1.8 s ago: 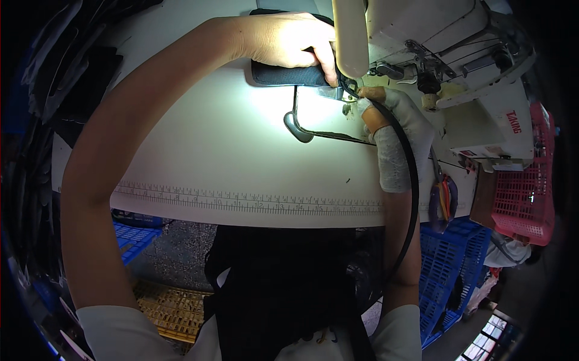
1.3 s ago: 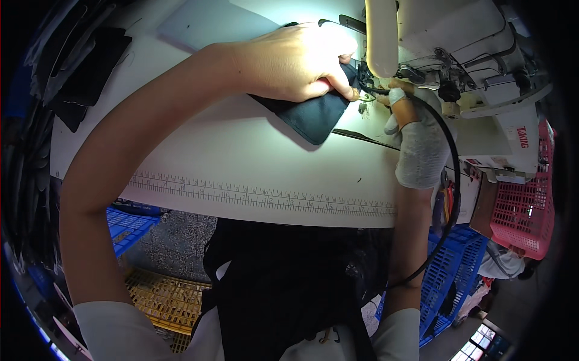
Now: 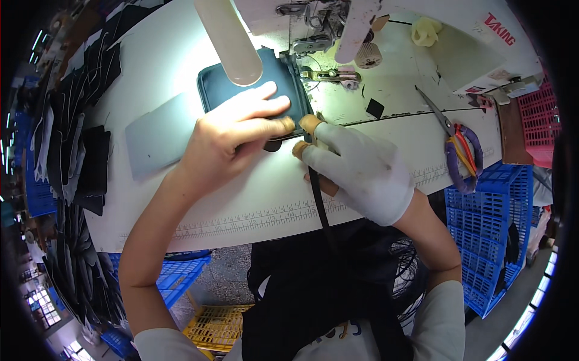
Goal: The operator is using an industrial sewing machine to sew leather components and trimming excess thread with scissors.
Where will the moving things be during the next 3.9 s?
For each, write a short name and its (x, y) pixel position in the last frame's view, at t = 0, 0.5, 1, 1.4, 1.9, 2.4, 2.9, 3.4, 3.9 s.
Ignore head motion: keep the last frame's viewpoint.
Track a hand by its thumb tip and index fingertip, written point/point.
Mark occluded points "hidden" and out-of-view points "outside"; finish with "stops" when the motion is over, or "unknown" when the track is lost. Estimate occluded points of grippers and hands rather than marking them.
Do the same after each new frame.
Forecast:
dark square panel with gray flap: (252, 96) (232, 65) (246, 81) (250, 86) (258, 106) (267, 125) (266, 121) (258, 111) (257, 110)
long black piping strip: (316, 188) (310, 186) (375, 130) (390, 120) (401, 104) (419, 93) (384, 124) (333, 177) (331, 177)
left hand: (263, 134)/(281, 129) (245, 93)/(267, 85) (251, 47)/(275, 41) (260, 52)/(285, 50) (262, 78)/(289, 80) (258, 108)/(282, 98) (292, 127)/(301, 105) (286, 136)/(297, 116) (218, 85)/(216, 71)
right hand: (324, 170)/(307, 146) (317, 162)/(302, 142) (324, 101)/(311, 79) (323, 94)/(314, 75) (329, 82)/(318, 62) (330, 84)/(319, 65) (322, 103)/(306, 84) (322, 155)/(312, 129) (320, 156)/(309, 135)

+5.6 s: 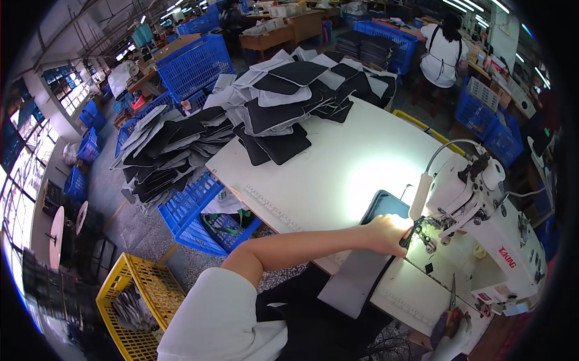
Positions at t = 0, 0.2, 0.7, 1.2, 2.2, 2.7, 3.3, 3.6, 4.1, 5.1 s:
dark square panel with gray flap: (385, 217) (386, 216) (396, 222) (394, 221) (395, 221) (394, 223) (395, 223) (395, 223) (394, 228) (392, 231)
long black piping strip: (384, 269) (381, 273) (356, 263) (363, 274) (355, 264) (351, 265) (363, 271) (354, 273) (350, 257) (350, 259)
scissors with purple-wrapped handles: (451, 311) (451, 311) (433, 297) (427, 276) (432, 266) (431, 268) (431, 329) (432, 327) (425, 286) (422, 275)
left hand: (401, 249)/(400, 236) (400, 250)/(398, 239) (394, 238)/(395, 235) (392, 241)/(395, 236) (393, 236)/(398, 234) (392, 236)/(397, 237) (409, 268)/(413, 268) (425, 267)/(425, 263) (402, 218)/(398, 221) (403, 224)/(396, 225)
right hand: (451, 322)/(460, 311) (452, 329)/(461, 317) (431, 307)/(439, 305) (415, 291)/(427, 300) (422, 278)/(433, 289) (425, 288)/(426, 297) (423, 337)/(421, 345) (423, 331)/(417, 345) (417, 300)/(418, 310) (416, 294)/(419, 302)

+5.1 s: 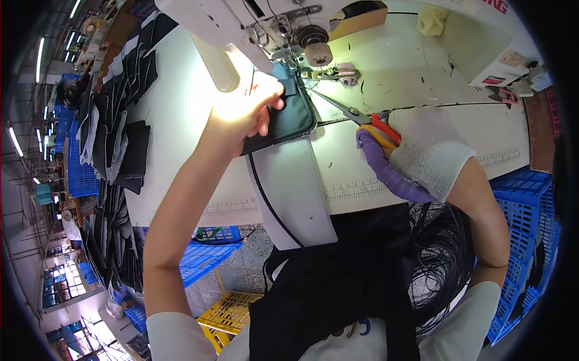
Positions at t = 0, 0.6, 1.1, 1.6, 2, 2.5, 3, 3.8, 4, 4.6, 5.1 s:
dark square panel with gray flap: (276, 113) (274, 117) (278, 115) (280, 118) (281, 111) (273, 101) (272, 106) (270, 99) (271, 101) (259, 83) (249, 82)
long black piping strip: (262, 191) (247, 193) (251, 193) (259, 196) (262, 196) (254, 215) (241, 211) (240, 209) (240, 205) (234, 194) (238, 200)
scissors with purple-wrapped handles: (371, 125) (369, 130) (369, 123) (367, 123) (369, 120) (362, 125) (364, 121) (376, 124) (373, 131) (395, 133) (479, 144)
left hand: (279, 92)/(276, 100) (285, 93)/(270, 108) (294, 86)/(279, 92) (290, 80)/(280, 92) (290, 79)/(281, 92) (288, 118)/(295, 99) (282, 115)/(300, 90) (286, 109)/(300, 93) (282, 112)/(297, 96) (274, 105)/(290, 93) (268, 108)/(284, 89)
right hand: (394, 149)/(409, 151) (394, 155)/(408, 156) (394, 152)/(408, 153) (394, 148)/(409, 152) (385, 145)/(405, 151) (382, 151)/(401, 156) (381, 143)/(405, 155) (382, 139)/(407, 154) (386, 146)/(409, 159) (398, 147)/(417, 152) (477, 160)/(484, 156)

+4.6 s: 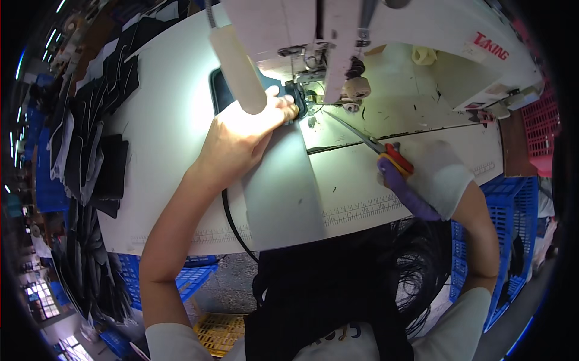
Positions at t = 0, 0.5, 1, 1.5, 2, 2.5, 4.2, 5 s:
dark square panel with gray flap: (256, 101) (245, 99) (218, 144) (218, 144) (224, 133) (104, 145) hidden hidden
long black piping strip: (230, 218) (231, 224) (212, 229) (298, 183) (303, 172) (328, 146) (339, 151) (331, 189)
scissors with purple-wrapped handles: (387, 155) (458, 161) stops
dark square panel with gray flap: hidden hidden hidden hidden hidden hidden (44, 93) (232, 142)
left hand: (272, 125)/(290, 114) (264, 128)/(283, 109) (228, 176)/(243, 157) (193, 125)/(191, 110) (204, 138)/(206, 123) (119, 125)/(135, 106) (58, 129)/(42, 109) (216, 56)/(218, 46)
right hand: (393, 169)/(409, 172) (457, 175)/(463, 171) (324, 228)/(308, 216) (295, 197)/(282, 180) (301, 199)/(286, 179) (349, 196)/(332, 178) (349, 194)/(336, 182) (393, 219)/(388, 209)

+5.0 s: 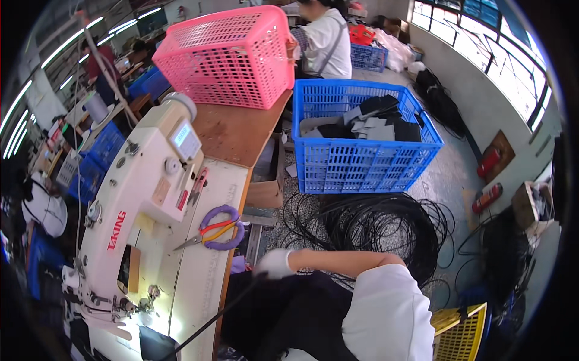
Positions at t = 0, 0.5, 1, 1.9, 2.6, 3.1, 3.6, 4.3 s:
long black piping strip: (222, 311) (322, 248) (342, 264) (224, 274) (341, 152) (385, 150) (416, 147) (395, 144)
right hand: (269, 275)/(262, 274) (363, 190)/(365, 189) (362, 188)/(362, 185) (264, 304)/(256, 300) (330, 129)/(323, 110) (369, 108)/(363, 96) (409, 97)/(407, 87) (378, 99)/(375, 91)

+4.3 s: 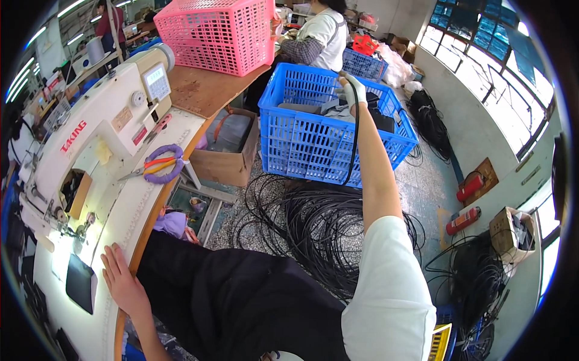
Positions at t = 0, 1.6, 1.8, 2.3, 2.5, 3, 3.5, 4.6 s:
long black piping strip: (356, 126) (127, 293) (126, 291) (150, 304) (141, 292) (112, 261) (114, 250) (124, 274)
dark square panel with gray flap: (81, 283) (81, 283) (81, 283) (81, 283) (81, 283) (80, 283) (81, 268) (79, 261)
left hand: (126, 281)/(113, 248) (117, 280)/(111, 277) (117, 267)/(113, 266) (121, 278)/(119, 280) (144, 275)/(129, 262) (97, 288)/(88, 271) (99, 272)/(88, 254) (94, 267)/(90, 254)
right hand: (342, 80)/(341, 74) (101, 280)/(102, 249) (108, 279)/(97, 247) (119, 291)/(116, 291) (137, 296)/(116, 290) (127, 270)/(108, 267) (132, 264)/(116, 262) (118, 269)/(105, 263)

